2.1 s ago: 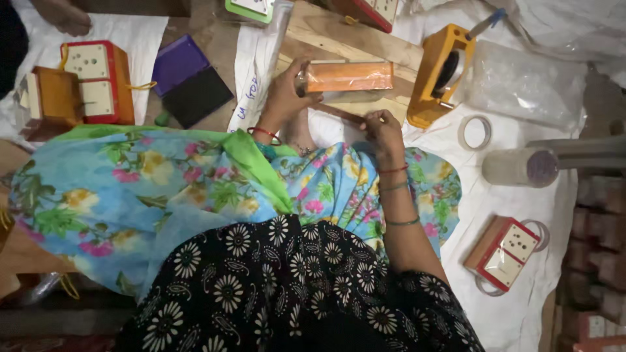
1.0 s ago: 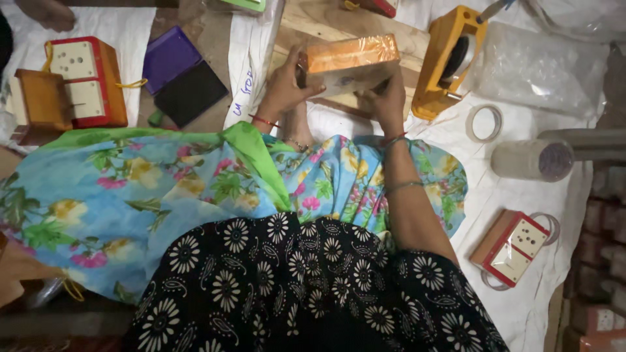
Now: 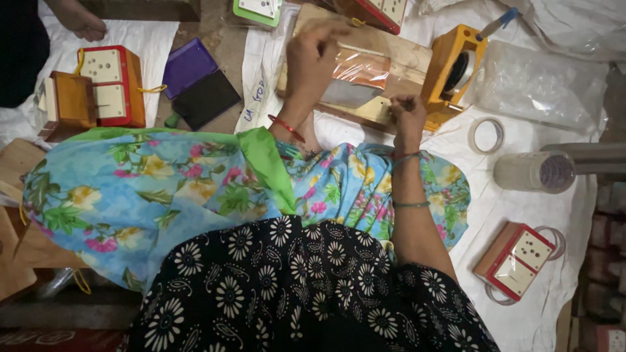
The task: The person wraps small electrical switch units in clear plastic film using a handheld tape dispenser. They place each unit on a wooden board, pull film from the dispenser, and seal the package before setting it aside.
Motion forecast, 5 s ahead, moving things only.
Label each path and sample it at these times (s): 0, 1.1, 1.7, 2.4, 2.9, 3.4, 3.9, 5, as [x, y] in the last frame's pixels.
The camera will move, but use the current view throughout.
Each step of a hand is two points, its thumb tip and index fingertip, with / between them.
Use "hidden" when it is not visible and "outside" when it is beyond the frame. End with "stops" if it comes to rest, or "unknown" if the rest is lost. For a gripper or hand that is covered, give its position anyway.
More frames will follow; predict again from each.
blue-faced wooden switch box in clear plastic: [352, 74] [358, 66] [365, 67] [369, 69] [354, 62] [376, 71] stops
left hand: [331, 41]/[342, 27] [338, 97]/[321, 63] [357, 93]/[328, 42] [353, 92]/[359, 74] [364, 85]/[373, 45] [378, 95]/[378, 43] [373, 92]/[373, 43] [379, 88]/[387, 65]
right hand: [393, 102]/[398, 100] [455, 112]/[454, 116] [399, 89]/[397, 89] [368, 96]/[382, 97] [423, 98]/[425, 102] [475, 94]/[468, 94] [457, 119]/[455, 128] [392, 82]/[408, 84]

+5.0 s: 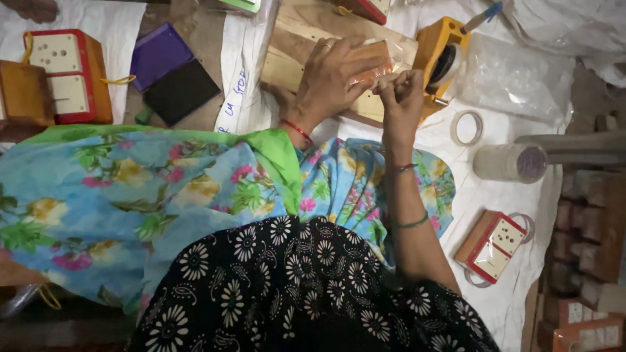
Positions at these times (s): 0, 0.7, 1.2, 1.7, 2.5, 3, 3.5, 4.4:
blue-faced wooden switch box in clear plastic: [364, 64] [371, 68] [373, 64] [372, 67] [365, 65] [365, 62] [361, 78] [366, 84]
left hand: [370, 84]/[379, 61] [363, 93]/[374, 38] [364, 91]/[376, 39] [364, 92]/[373, 40] [363, 86]/[368, 32] [361, 86]/[377, 59] [355, 66]/[346, 18] [355, 94]/[356, 71]
right hand: [382, 78]/[398, 81] [474, 93]/[480, 97] [458, 92]/[457, 93] [436, 114]/[436, 117] [371, 75]/[382, 73] [370, 80]/[386, 88] [349, 105]/[364, 81] [364, 110]/[367, 88]

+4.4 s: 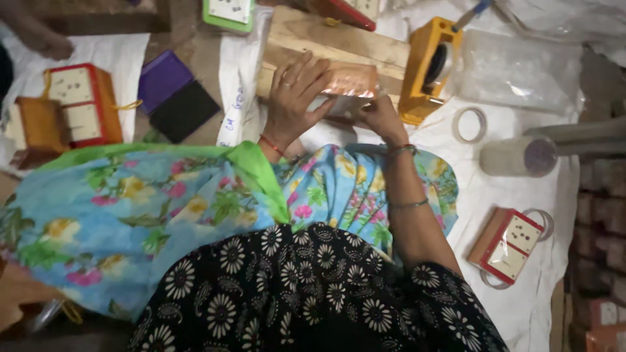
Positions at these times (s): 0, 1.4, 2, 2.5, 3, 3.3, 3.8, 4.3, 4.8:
blue-faced wooden switch box in clear plastic: [347, 84] [344, 69] [335, 87] [342, 79] [350, 70] [343, 77] [339, 84] [346, 78] [343, 69]
left hand: [332, 95]/[329, 72] [329, 77]/[330, 65] [321, 79]/[311, 44] [323, 73]/[325, 48] [351, 70]/[334, 41] [346, 50]/[341, 48] [329, 59]/[327, 55] [335, 102]/[328, 69] [317, 55]/[317, 40]
right hand: [352, 111]/[353, 88] [412, 88]/[410, 90] [320, 65]/[339, 51] [360, 67]/[383, 63] [355, 85]/[370, 60] [357, 82]/[354, 55] [363, 76]/[352, 54] [421, 59]/[417, 47] [451, 87]/[449, 87]

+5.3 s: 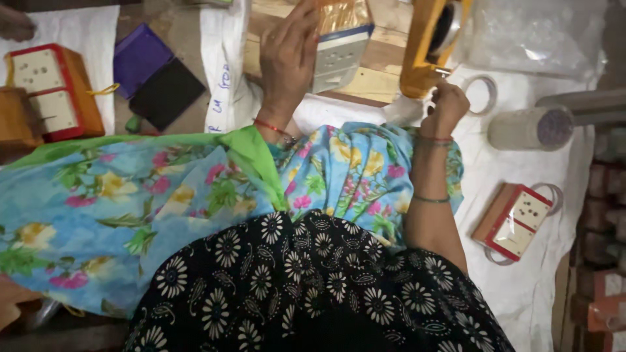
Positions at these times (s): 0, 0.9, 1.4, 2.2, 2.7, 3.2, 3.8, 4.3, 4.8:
blue-faced wooden switch box in clear plastic: [341, 41] [333, 59] [342, 62] [347, 62] [330, 66] [330, 58] [327, 62] [328, 62] [343, 65]
left hand: [316, 33]/[317, 17] [321, 64]/[296, 17] [327, 71]/[328, 36] [326, 96]/[300, 59] [330, 95]/[302, 55] [337, 109]/[302, 54] [335, 105]/[303, 55] [339, 113]/[289, 62] [328, 129]/[321, 79]
right hand: [443, 83]/[441, 87] [340, 27]/[339, 24] [344, 41]/[348, 17] [339, 102]/[349, 75] [365, 77]/[350, 69] [352, 99]/[356, 64] [353, 89]/[353, 62] [349, 99]/[356, 67] [331, 108]/[370, 66]

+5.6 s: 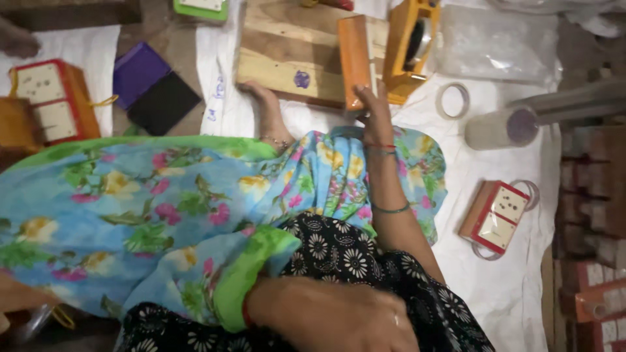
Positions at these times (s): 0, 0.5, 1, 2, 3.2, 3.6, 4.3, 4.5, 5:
blue-faced wooden switch box in clear plastic: [360, 63] [351, 61] [353, 75] [351, 43] [349, 38] [349, 39] [348, 43] [348, 41] [342, 53]
left hand: outside/[384, 347] outside [341, 102]/[321, 58] [336, 94]/[330, 39] [335, 66]/[337, 28] [336, 66]/[346, 41] [334, 69]/[344, 39] [337, 65]/[344, 35] [311, 83]/[302, 44]
right hand: [360, 89]/[366, 77] [353, 89]/[366, 77] [362, 119]/[368, 89] [360, 93]/[364, 79] [419, 76]/[418, 84] [400, 80]/[399, 86] [350, 59]/[363, 56] [344, 70]/[356, 70] [415, 67]/[421, 69]

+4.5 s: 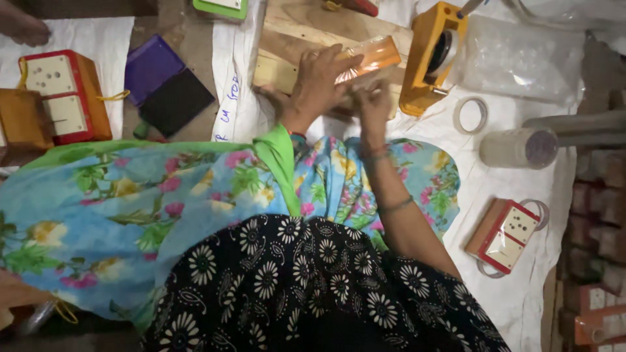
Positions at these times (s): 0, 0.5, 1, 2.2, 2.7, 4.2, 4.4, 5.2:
blue-faced wooden switch box in clear plastic: [364, 62] [358, 74] [359, 73] [359, 69] [360, 67] [346, 71] [351, 82] [544, 249]
left hand: [353, 85]/[361, 57] [325, 103]/[318, 65] [326, 103]/[296, 52] [329, 100]/[301, 51] [326, 97]/[332, 74] [298, 101]/[297, 79] [299, 104]/[297, 81] [290, 103]/[299, 81]
right hand: [358, 89]/[370, 89] [430, 86]/[437, 89] [444, 82]/[440, 79] [364, 83]/[361, 82] [343, 93]/[357, 91] [351, 104]/[377, 84] [370, 101]/[378, 104] [556, 286]/[550, 277]

